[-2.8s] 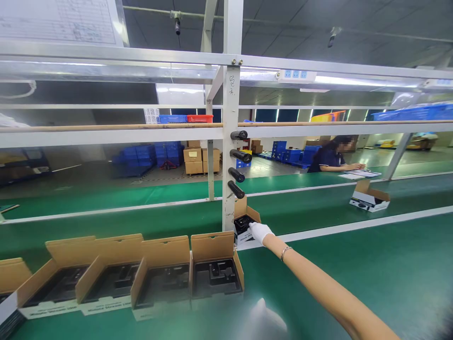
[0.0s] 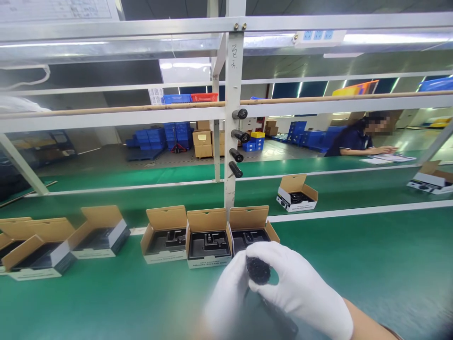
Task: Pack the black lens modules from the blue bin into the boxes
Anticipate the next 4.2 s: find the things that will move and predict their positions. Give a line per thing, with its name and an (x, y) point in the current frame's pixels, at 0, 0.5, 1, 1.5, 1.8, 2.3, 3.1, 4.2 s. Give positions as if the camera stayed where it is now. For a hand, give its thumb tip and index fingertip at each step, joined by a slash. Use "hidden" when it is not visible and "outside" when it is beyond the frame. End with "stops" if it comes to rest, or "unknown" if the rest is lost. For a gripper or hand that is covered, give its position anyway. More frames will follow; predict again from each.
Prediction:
black lens module with cable: (258, 270) (254, 267) (258, 220) (255, 239) (248, 244) (257, 225) (261, 227) (257, 244)
left hand: (247, 258)/(259, 256) (235, 254)/(245, 260) unknown
right hand: (258, 276)/(244, 260) (262, 276)/(250, 259) (263, 222)/(259, 216) (264, 237)/(261, 236) (248, 240)/(238, 227) (260, 224)/(258, 216) (268, 223)/(262, 217) (265, 266)/(259, 259)

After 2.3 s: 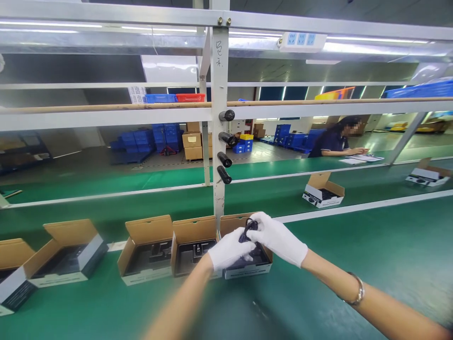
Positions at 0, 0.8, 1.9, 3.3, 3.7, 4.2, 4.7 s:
open cardboard box with black insert: (246, 249) (246, 249) (250, 240) (272, 207) stops
open cardboard box with black insert: (69, 255) (69, 255) (69, 255) (91, 254) (117, 258) stops
black lens module with cable: (248, 234) (253, 236) (248, 252) hidden hidden hidden hidden
black lens module with cable: hidden hidden hidden (257, 309) (261, 312) (246, 283) (232, 273)
left hand: (255, 244)/(254, 239) (254, 239)/(255, 238) (237, 278)/(245, 271) (114, 255)/(116, 248) (158, 261)/(155, 246) (224, 291)/(227, 277) (206, 286)/(228, 311)
right hand: (251, 233)/(249, 224) (259, 231)/(253, 225) (258, 277)/(251, 269) unknown

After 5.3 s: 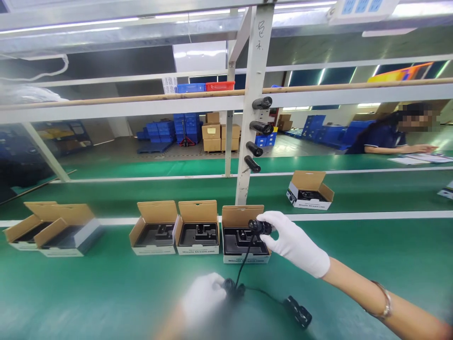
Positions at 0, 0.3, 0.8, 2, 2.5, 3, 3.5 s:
black lens module with cable: (260, 229) (258, 227) (251, 232) (250, 226) (254, 233) (248, 242) hidden
left hand: (225, 295)/(227, 292) (230, 296)/(236, 294) (212, 280)/(211, 282) (240, 212)/(242, 207) (252, 235)/(251, 233) (237, 253)/(243, 250) (233, 246)/(235, 241)
right hand: (266, 233)/(259, 219) (264, 233)/(256, 221) (261, 232)/(257, 228) (250, 222)/(251, 223) (259, 230)/(256, 229) (258, 249)/(256, 248) (256, 263)/(250, 256)

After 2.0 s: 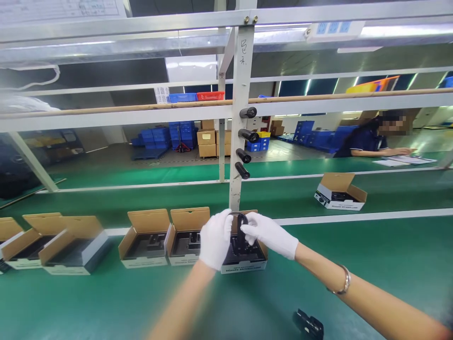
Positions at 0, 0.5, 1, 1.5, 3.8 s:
open cardboard box with black insert: (243, 246) (243, 246) (243, 246) (239, 237) (278, 191)
open cardboard box with black insert: (74, 247) (74, 247) (74, 247) (74, 247) (143, 237)
black lens module with cable: (241, 232) (247, 239) (242, 248) hidden hidden
left hand: (231, 219)/(234, 214) (245, 242)/(244, 240) (230, 261)/(236, 258) (225, 254)/(228, 249) (167, 246)/(155, 238)
right hand: (241, 229)/(242, 229) (251, 236)/(248, 235) (252, 256)/(250, 255) (250, 270)/(243, 264) (310, 311)/(317, 302)

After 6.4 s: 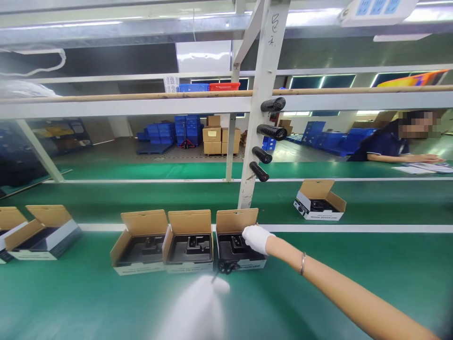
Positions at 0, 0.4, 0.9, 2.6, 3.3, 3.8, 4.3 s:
open cardboard box with black insert: (239, 242) (239, 242) (239, 242) (241, 239) (269, 250) (315, 260) (315, 260)
black lens module with cable: (239, 249) (242, 249) (249, 240) hidden hidden hidden hidden
left hand: (214, 286)/(228, 290) (227, 234)/(230, 245) (249, 237)/(248, 245) unknown
right hand: (251, 242)/(247, 240) (251, 247)/(243, 243) (258, 236)/(260, 238) (234, 265)/(233, 257) (317, 289)/(323, 294) unknown

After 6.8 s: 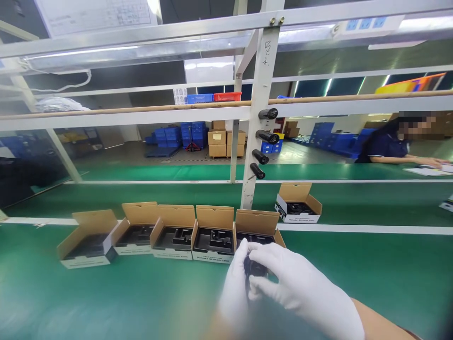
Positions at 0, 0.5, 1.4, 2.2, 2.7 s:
black lens module with cable: (255, 264) (265, 261) (264, 221) (255, 248) (259, 240)
left hand: (243, 242)/(260, 250) (245, 245)/(251, 236) (235, 268)/(264, 302) (228, 270)/(244, 285) (249, 237)/(253, 251)
right hand: (257, 277)/(251, 275) (263, 272)/(250, 257) (268, 231)/(265, 221) (267, 243)/(268, 243) (263, 244)/(256, 239)

